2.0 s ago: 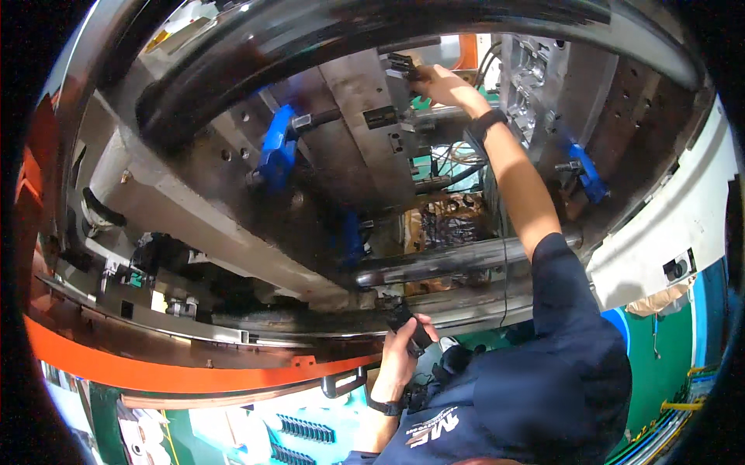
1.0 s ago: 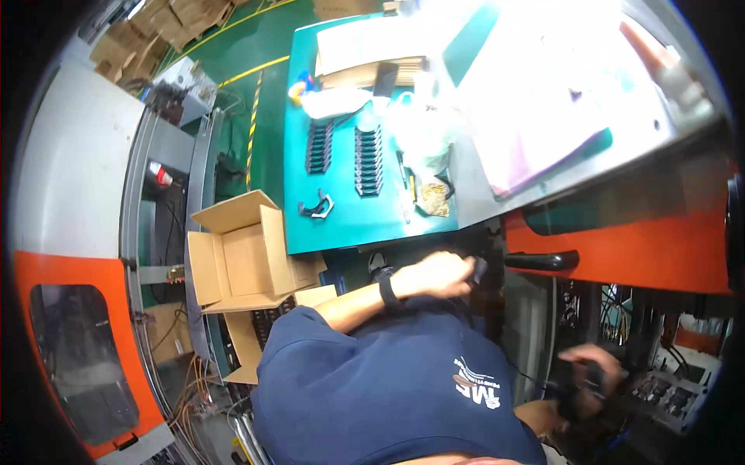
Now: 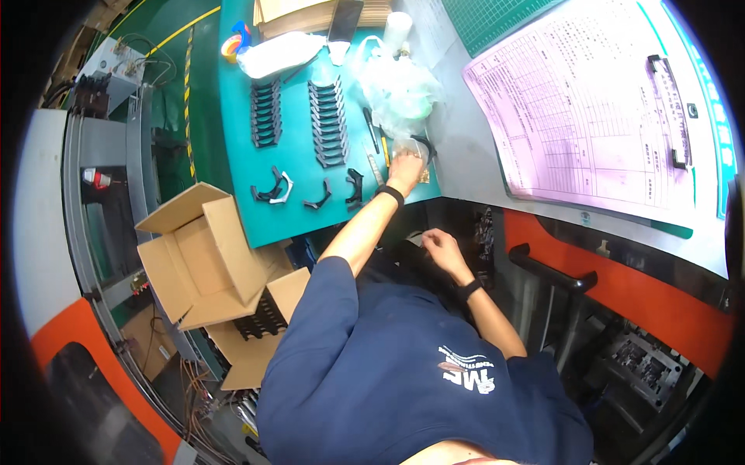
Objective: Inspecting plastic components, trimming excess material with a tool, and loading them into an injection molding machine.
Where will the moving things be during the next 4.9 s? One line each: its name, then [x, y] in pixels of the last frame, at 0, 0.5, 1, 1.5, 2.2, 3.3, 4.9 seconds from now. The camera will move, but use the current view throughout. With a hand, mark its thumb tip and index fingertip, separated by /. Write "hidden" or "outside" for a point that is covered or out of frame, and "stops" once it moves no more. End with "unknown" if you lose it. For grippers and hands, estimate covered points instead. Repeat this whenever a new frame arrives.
left hand: [412, 168]/[413, 163] [411, 164]/[413, 160] [466, 286]/[478, 283] [558, 397]/[561, 398] [664, 360]/[664, 357] [664, 357]/[663, 354] [579, 396]/[580, 396]
right hand: [422, 236]/[422, 237] [440, 251]/[439, 250] [485, 246]/[463, 251] [549, 371]/[549, 362] [520, 383]/[521, 374] [520, 390]/[520, 380] [572, 383]/[580, 377]

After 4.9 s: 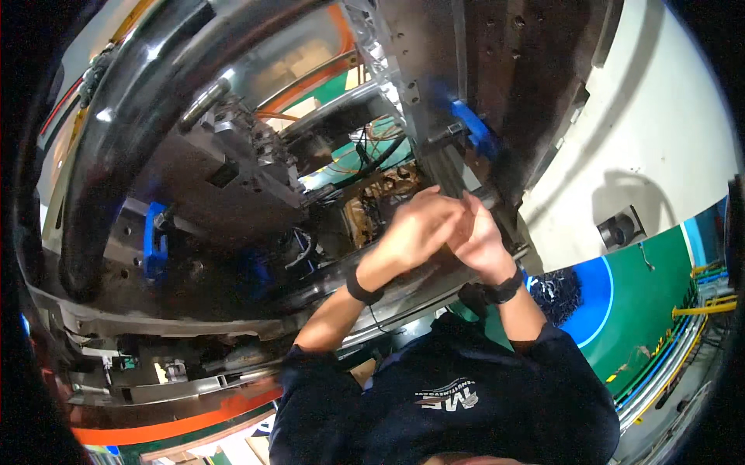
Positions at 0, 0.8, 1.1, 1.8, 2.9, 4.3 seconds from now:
left hand: [455, 225]/[456, 218] [362, 31]/[362, 31] [361, 30]/[361, 30] [364, 30]/[362, 30] [434, 236]/[438, 232] [364, 59]/[365, 60]
right hand: [468, 193]/[446, 199] [488, 226]/[473, 236] [487, 227]/[472, 238] [481, 229]/[464, 239] [447, 196]/[428, 199] [454, 216]/[432, 227]

